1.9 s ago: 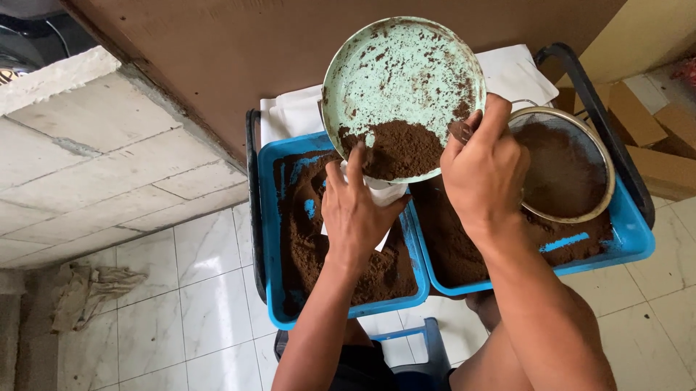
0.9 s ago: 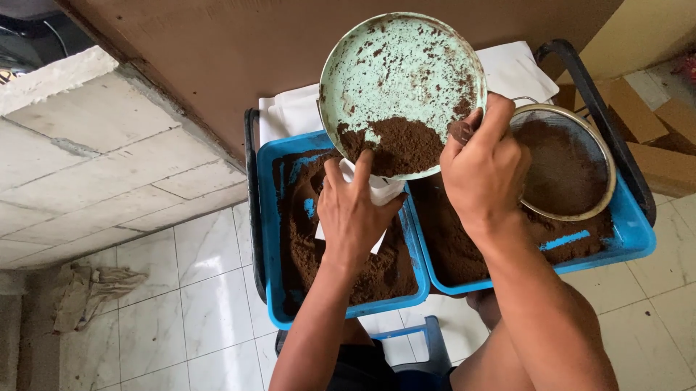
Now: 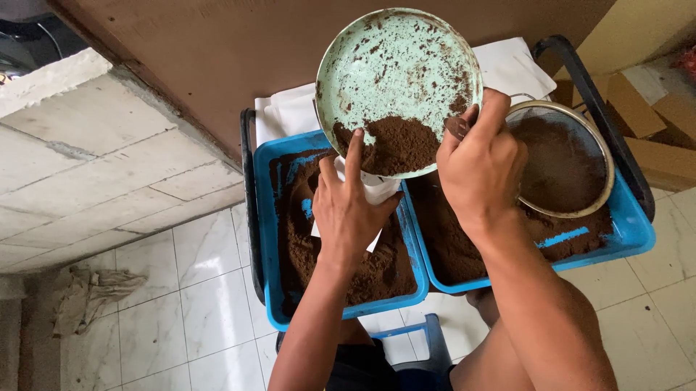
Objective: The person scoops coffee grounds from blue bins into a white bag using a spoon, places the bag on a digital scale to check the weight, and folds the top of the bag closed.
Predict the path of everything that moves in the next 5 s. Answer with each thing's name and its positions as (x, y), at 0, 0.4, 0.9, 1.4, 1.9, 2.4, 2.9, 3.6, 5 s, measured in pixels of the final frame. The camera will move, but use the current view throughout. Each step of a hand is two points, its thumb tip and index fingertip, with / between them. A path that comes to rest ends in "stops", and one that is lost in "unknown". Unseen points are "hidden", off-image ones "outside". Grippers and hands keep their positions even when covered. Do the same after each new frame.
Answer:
left hand: (395, 197)/(354, 129) (397, 206)/(365, 145) (397, 201)/(361, 137) (398, 198)/(336, 131) (395, 198)/(354, 144) (394, 200)/(367, 132) (396, 198)/(369, 132) (397, 199)/(365, 134) (397, 190)/(352, 125)

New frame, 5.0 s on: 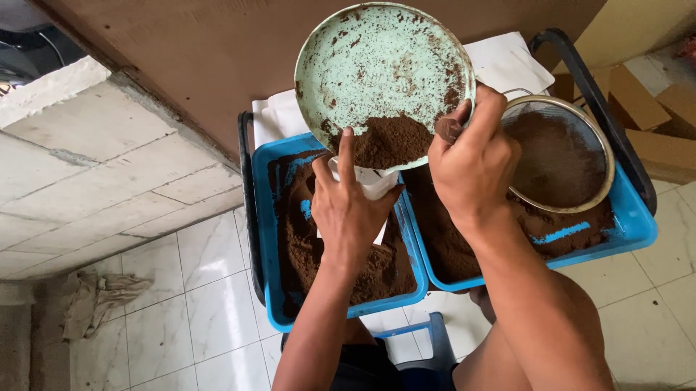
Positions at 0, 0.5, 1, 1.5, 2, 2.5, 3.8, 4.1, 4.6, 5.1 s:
left hand: (393, 189)/(345, 126) (396, 188)/(340, 127) (396, 188)/(347, 126) (400, 189)/(347, 126) (400, 191)/(352, 124) (401, 187)/(342, 134) (395, 191)/(356, 153) (397, 191)/(362, 150) (398, 189)/(361, 128) (399, 187)/(358, 129)

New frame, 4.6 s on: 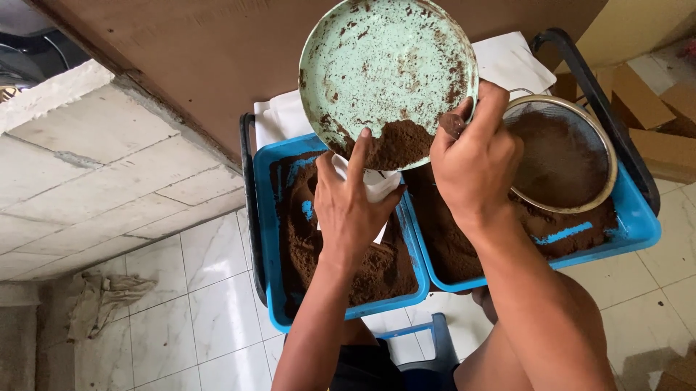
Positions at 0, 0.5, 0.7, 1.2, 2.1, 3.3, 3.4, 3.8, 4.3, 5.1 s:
mint green plate: (388, 83) (386, 83) (385, 83) (382, 81) (367, 84) (365, 84) (364, 84) (367, 83) (376, 81) (378, 81)
metal spoon: (452, 125) (451, 125) (450, 128) (447, 133) (444, 141) (442, 148) (442, 148) (444, 145) (452, 135) (453, 134)
left hand: (398, 190)/(360, 129) (399, 188)/(358, 130) (395, 190)/(354, 126) (407, 188)/(363, 134) (403, 183)/(341, 123) (402, 185)/(328, 122) (400, 189)/(327, 122) (395, 186)/(324, 126) (396, 188)/(323, 135) (396, 201)/(348, 145)
right hand: (471, 106)/(473, 94) (469, 106)/(470, 95) (468, 106)/(468, 97) (466, 108)/(465, 99) (458, 111)/(459, 105) (449, 113)/(453, 111) (449, 114)/(454, 110) (451, 113)/(458, 108) (456, 107)/(462, 103) (460, 105)/(465, 102)

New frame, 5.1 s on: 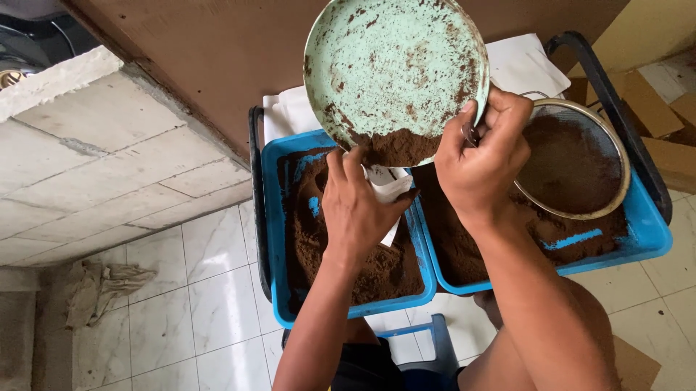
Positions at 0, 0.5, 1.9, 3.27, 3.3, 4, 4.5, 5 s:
mint green plate: (396, 78) (396, 78) (392, 79) (401, 73) (402, 73) (392, 80) (389, 77) (368, 95)
white pouch bag: (388, 187) (386, 185) (382, 186) (392, 183) (392, 184) (387, 184) (384, 181) (370, 178)
metal spoon: (470, 135) (471, 135) (466, 136) (476, 129) (476, 130) (466, 140) (459, 145) (442, 161)
left hand: (406, 200)/(360, 142) (407, 191)/(353, 128) (402, 199)/(364, 125) (405, 201)/(384, 144) (405, 200)/(384, 141) (402, 200)/(373, 130) (407, 185)/(332, 126) (391, 178)/(311, 125)
right hand: (479, 106)/(485, 102) (478, 107)/(484, 102) (473, 107)/(478, 101) (481, 106)/(488, 95) (481, 106)/(487, 94) (474, 109)/(482, 101) (461, 112)/(474, 111) (436, 132)/(458, 120)

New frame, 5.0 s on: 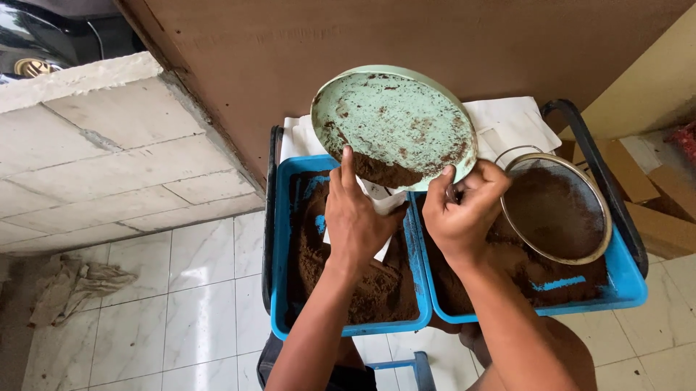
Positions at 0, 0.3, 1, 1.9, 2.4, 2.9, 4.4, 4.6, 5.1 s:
mint green plate: (394, 128) (399, 128) (407, 120) (417, 111) (415, 112) (413, 114) (409, 118) (408, 114) (403, 121)
metal spoon: (452, 193) (454, 195) (459, 192) (465, 186) (463, 187) (460, 189) (458, 195) (456, 195) (452, 200)
left hand: (402, 204)/(340, 147) (396, 199)/(355, 147) (400, 203)/(368, 142) (399, 201)/(360, 140) (396, 206)/(371, 137) (401, 206)/(381, 148) (402, 198)/(351, 145) (405, 208)/(377, 145) (401, 207)/(377, 146)
right hand: (449, 167)/(470, 159) (458, 173)/(478, 154) (463, 170)/(484, 153) (464, 165)/(486, 153) (463, 168)/(484, 155) (461, 169)/(483, 156) (452, 175)/(476, 161) (450, 175)/(475, 161) (448, 176)/(471, 164)

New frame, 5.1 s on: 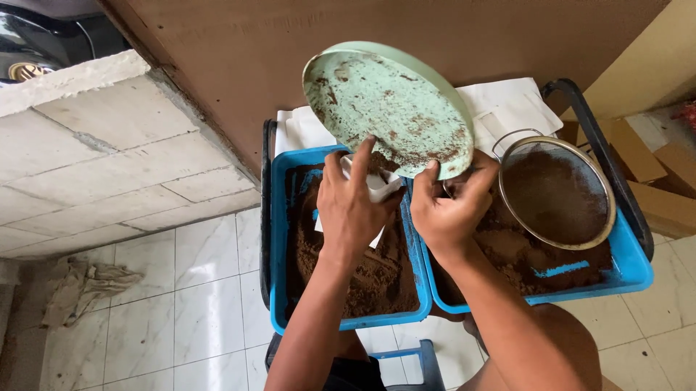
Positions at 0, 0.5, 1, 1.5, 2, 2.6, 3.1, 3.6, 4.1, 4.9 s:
mint green plate: (388, 110) (382, 115) (383, 118) (385, 118) (439, 96) (435, 110) stops
white pouch bag: (377, 188) (378, 188) (379, 189) (374, 183) (336, 191) (336, 195) (335, 196) (324, 198) (315, 209) (357, 207)
metal spoon: (445, 190) (442, 191) (441, 195) (463, 192) (477, 190) (458, 191) (464, 140) (454, 122) (426, 214) (401, 289)
left hand: (395, 198)/(366, 137) (399, 186)/(361, 138) (398, 187)/(364, 131) (403, 186)/(354, 138) (366, 199)/(278, 152) (377, 205)/(289, 153) (368, 205)/(286, 151) (368, 208)/(271, 155) (356, 206)/(251, 168) (399, 217)/(297, 157)
right hand: (439, 164)/(462, 151) (431, 165)/(455, 156) (428, 169)/(453, 156) (436, 161)/(463, 148) (469, 122)/(483, 122) (449, 128)/(452, 137) (505, 61)/(482, 81) (502, 101)/(475, 115) (464, 204)/(445, 208) (382, 223)/(382, 226)

